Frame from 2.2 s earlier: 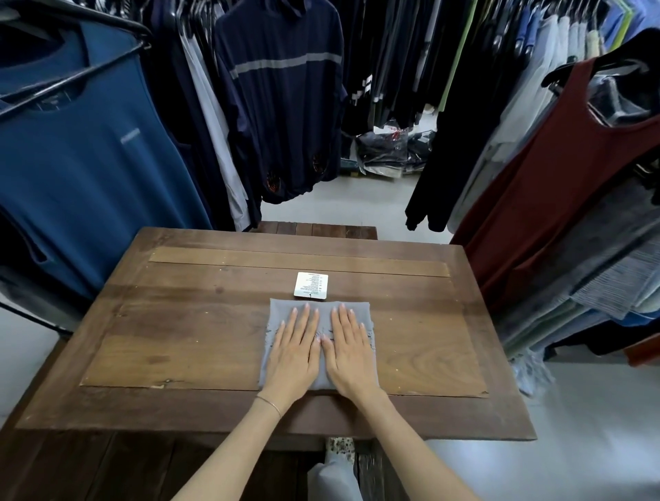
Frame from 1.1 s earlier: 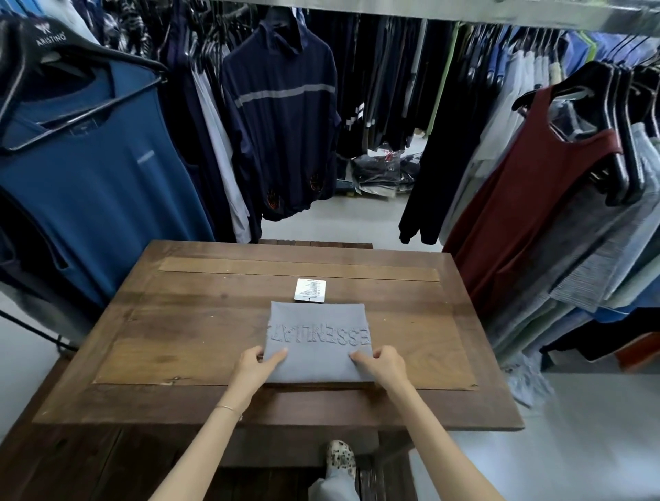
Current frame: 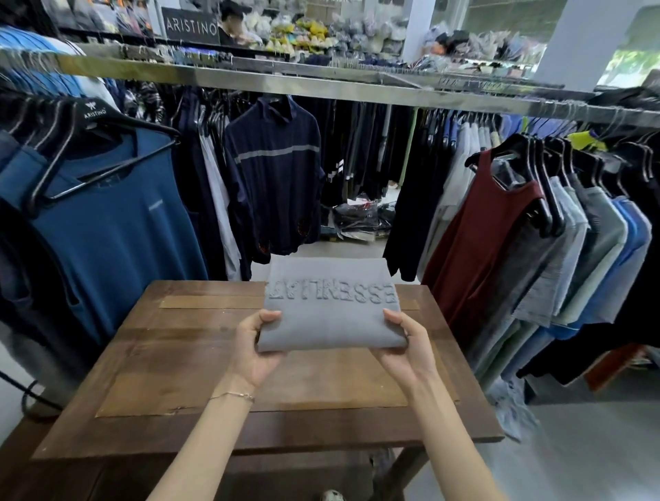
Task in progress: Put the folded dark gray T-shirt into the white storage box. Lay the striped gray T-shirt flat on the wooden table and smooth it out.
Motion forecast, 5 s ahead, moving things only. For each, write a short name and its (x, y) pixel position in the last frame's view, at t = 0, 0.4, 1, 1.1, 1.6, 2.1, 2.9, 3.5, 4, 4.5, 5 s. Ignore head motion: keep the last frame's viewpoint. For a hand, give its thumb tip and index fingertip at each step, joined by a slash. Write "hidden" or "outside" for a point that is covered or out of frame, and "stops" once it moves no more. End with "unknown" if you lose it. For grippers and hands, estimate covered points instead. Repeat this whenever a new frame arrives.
dark gray T-shirt with embossed letters: (330, 305) (376, 301) (546, 310) (590, 314) outside outside hidden hidden hidden hidden hidden
left hand: (287, 311)/(296, 293) (322, 290)/(339, 277) (478, 270)/(496, 272) (538, 272)/(542, 273) outside outside unknown
right hand: (379, 315)/(369, 299) (444, 312)/(422, 291) outside/(649, 332) outside outside outside unknown

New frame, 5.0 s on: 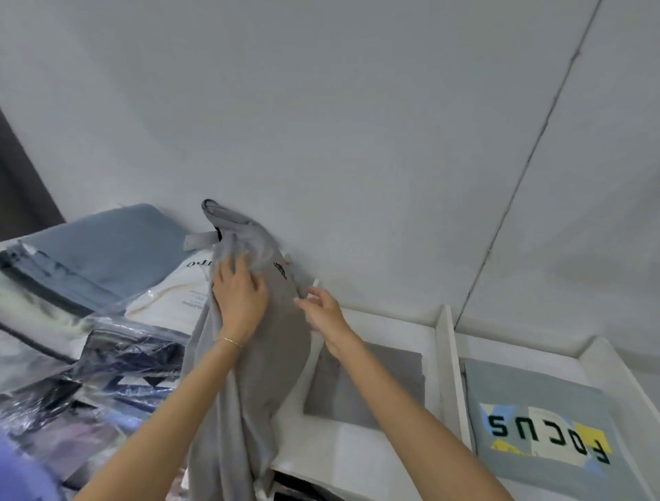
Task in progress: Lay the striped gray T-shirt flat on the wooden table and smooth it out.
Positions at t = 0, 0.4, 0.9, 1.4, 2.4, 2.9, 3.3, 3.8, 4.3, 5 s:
gray T-shirt with black shoulder stripes: (253, 356) (247, 358) (154, 128) hidden hidden hidden hidden hidden hidden hidden
left hand: (254, 277)/(247, 259) (262, 264)/(256, 273) outside unknown
right hand: (296, 301)/(301, 291) (259, 277)/(261, 288) outside unknown

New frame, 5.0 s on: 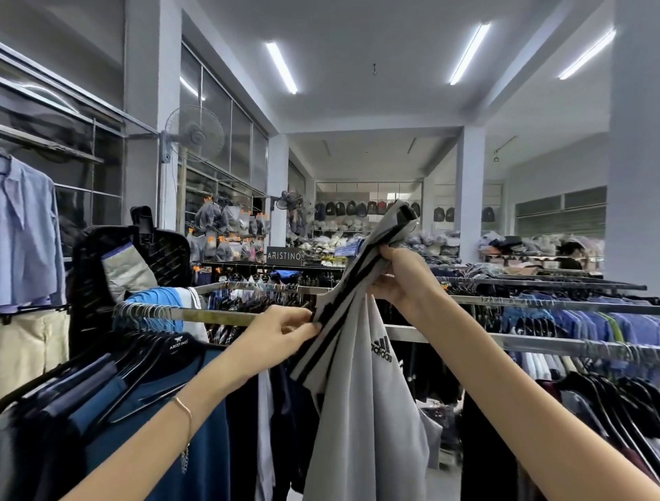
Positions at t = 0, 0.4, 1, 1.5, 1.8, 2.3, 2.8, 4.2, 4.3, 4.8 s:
gray T-shirt with black shoulder stripes: (366, 398) (335, 394) (291, 438) (274, 448) (274, 435) outside outside outside outside outside
left hand: (324, 321)/(330, 326) (285, 271)/(298, 287) (299, 253)/(305, 268) (251, 236)/(267, 248) (239, 229)/(254, 237) (262, 300)/(268, 309) outside outside outside outside
right hand: (380, 253)/(365, 254) (391, 247)/(377, 286) (311, 357)/(310, 347) (300, 417)/(293, 420) (324, 354)/(316, 360) (279, 474)/outside outside outside outside outside

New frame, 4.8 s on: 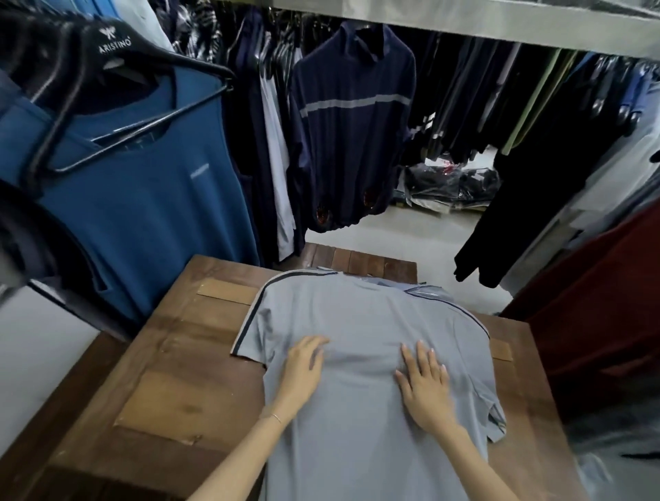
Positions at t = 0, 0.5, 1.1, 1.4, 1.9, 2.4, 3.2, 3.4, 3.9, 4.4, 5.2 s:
gray T-shirt with black shoulder stripes: (366, 382) (381, 386) (371, 378) (364, 371) (369, 388) (360, 406) (355, 399) (354, 400) (354, 395) (349, 388) (356, 391)
left hand: (320, 352)/(329, 342) (290, 404)/(286, 409) (246, 350)/(247, 355) (187, 312)/(187, 308) (260, 418)/(249, 439) (207, 463)/(209, 490) (365, 413)/(356, 355) (376, 430)/(365, 356) stops
right hand: (397, 368)/(407, 345) (317, 411)/(332, 377) (324, 419)/(334, 368) (322, 409)/(334, 365) (317, 411)/(332, 375) (326, 419)/(334, 371) (423, 398)/(424, 375) (482, 414)/(504, 397) (487, 400)/(473, 390) (490, 396)/(506, 407) (448, 396)/(455, 373)

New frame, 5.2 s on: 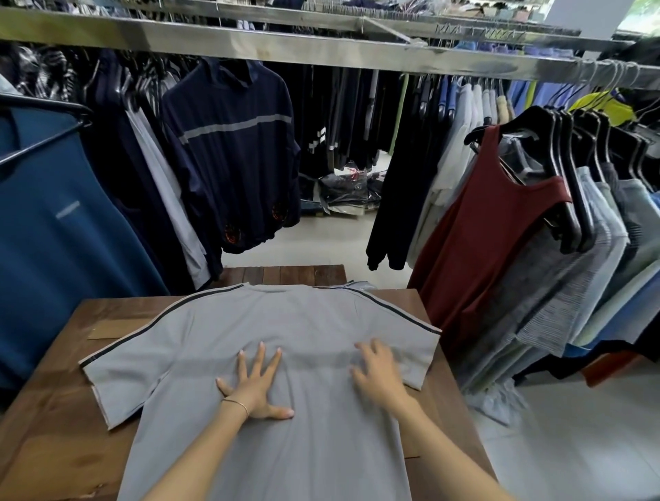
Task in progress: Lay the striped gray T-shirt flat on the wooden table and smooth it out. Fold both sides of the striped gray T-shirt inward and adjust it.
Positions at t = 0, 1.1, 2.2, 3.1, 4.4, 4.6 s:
gray T-shirt with black shoulder stripes: (270, 387) (275, 395) (276, 402) (272, 403) (271, 373) (281, 378)
left hand: (295, 417)/(280, 352) (254, 397)/(244, 370) (212, 426)/(196, 394) (199, 426)/(196, 420) (151, 338)/(136, 323) (122, 370)/(92, 371)
right hand: (353, 366)/(358, 345) (312, 379)/(320, 369) (310, 409)/(318, 374) (313, 400)/(326, 389) (310, 316)/(318, 295) (284, 320)/(289, 309)

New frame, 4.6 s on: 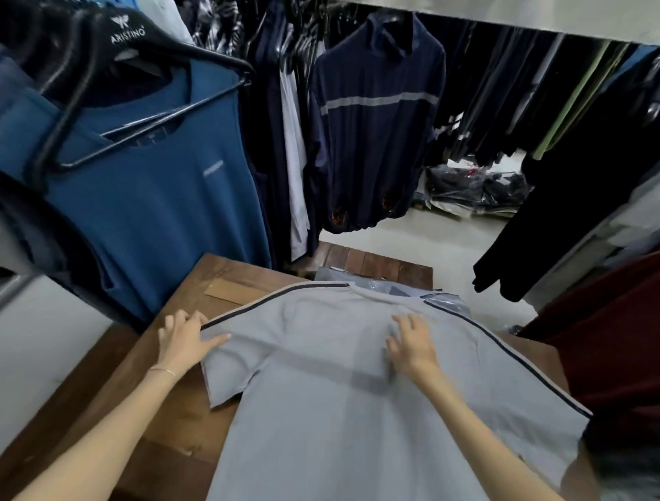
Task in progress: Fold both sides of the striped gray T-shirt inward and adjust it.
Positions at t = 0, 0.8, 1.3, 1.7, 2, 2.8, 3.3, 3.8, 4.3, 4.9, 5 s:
gray T-shirt with black shoulder stripes: (371, 398) (389, 438) (398, 448) (422, 455) (421, 460) (413, 477) outside outside (420, 474) (419, 414) (420, 408)
left hand: (228, 335)/(204, 327) (234, 453)/(212, 447) (249, 488)/(246, 490) outside outside outside outside outside (327, 493)/(341, 460) (316, 323)/(321, 311) (318, 315)/(320, 300)
right hand: (390, 338)/(396, 324) (303, 371)/(301, 375) (341, 343)/(339, 347) (441, 360)/(442, 365) (421, 401)/(447, 388) outside outside outside (391, 482)/outside (434, 366)/(443, 364) (422, 368)/(436, 371)

